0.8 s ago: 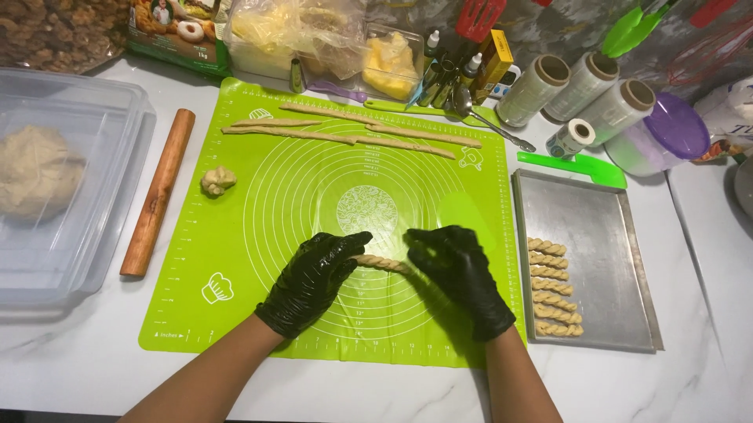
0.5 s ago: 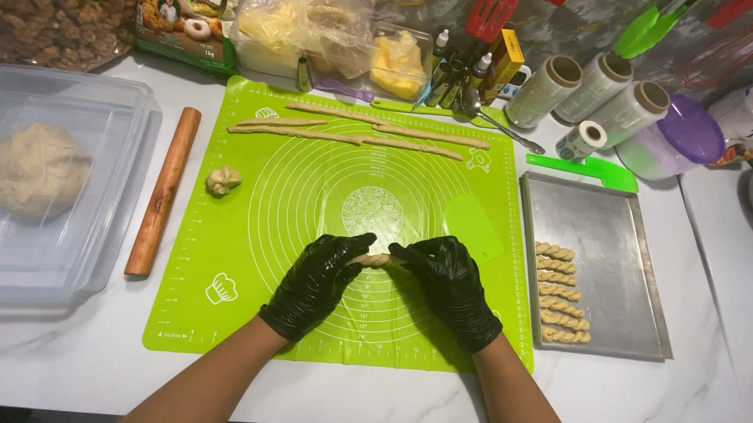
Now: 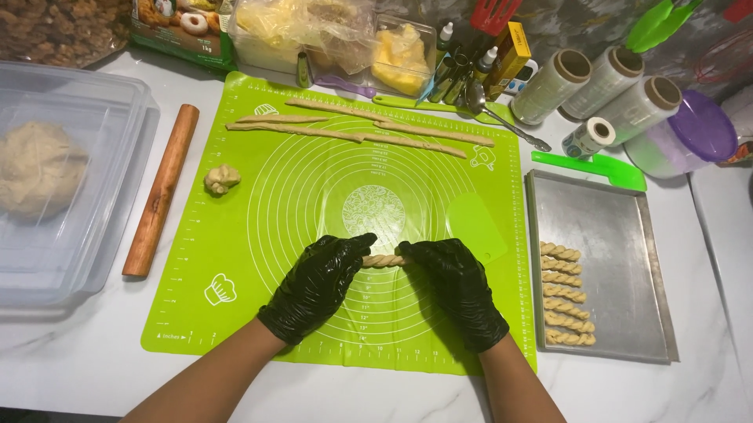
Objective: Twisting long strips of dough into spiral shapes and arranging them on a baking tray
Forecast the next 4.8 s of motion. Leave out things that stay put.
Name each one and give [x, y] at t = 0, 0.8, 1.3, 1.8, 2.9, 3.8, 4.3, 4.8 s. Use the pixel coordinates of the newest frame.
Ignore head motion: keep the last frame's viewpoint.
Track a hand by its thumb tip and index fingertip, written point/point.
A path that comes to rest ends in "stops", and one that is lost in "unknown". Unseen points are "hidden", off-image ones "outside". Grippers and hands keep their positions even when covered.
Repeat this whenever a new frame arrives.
twisted dough piece: [380, 261] [387, 263] [383, 263] [367, 265] [370, 264] [363, 265] stops
green plastic dough scraper: [475, 227] [471, 223] [451, 241] [403, 250] [424, 242] [460, 227] stops
left hand: [346, 263]/[367, 239] [354, 271]/[375, 246] [352, 269]/[375, 247] [352, 266]/[363, 240] [357, 263]/[356, 243] [356, 266]/[369, 250] [357, 270]/[359, 253] [372, 271]/[373, 258]
right hand: [416, 257]/[409, 249] [442, 249]/[494, 221] [438, 253]/[472, 221] [401, 272]/[421, 228] [418, 253]/[453, 206] [420, 250]/[417, 233] [384, 261]/[387, 235] [374, 270]/[375, 253]

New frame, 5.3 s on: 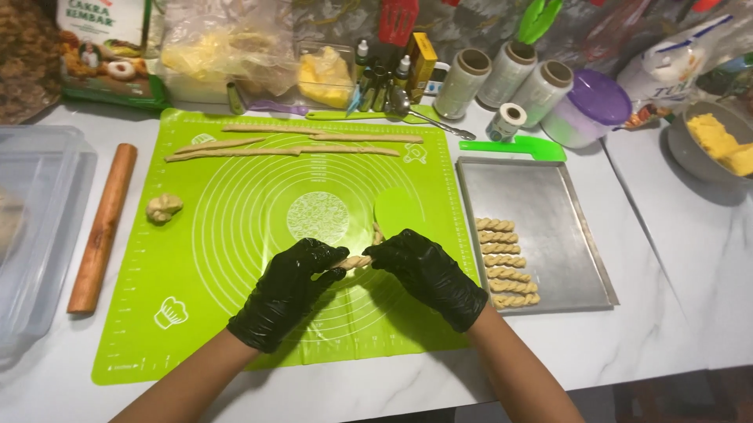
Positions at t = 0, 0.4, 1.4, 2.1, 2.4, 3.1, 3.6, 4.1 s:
twisted dough piece: [354, 262] [477, 222] [503, 210] [502, 210] stops
left hand: [348, 273]/[354, 253] [472, 228]/[469, 216] [483, 213]/[482, 208] [479, 210]/[481, 208] [479, 210]/[481, 207] [482, 205]/[471, 197] [480, 210]/[473, 198] [426, 211]/[423, 194]
right hand: [378, 263]/[367, 249] [498, 225]/[492, 214] [516, 206]/[512, 203] [515, 208]/[513, 198] [520, 206]/[516, 198] [514, 212]/[512, 204] [520, 210]/[515, 203] [531, 205]/[528, 192]

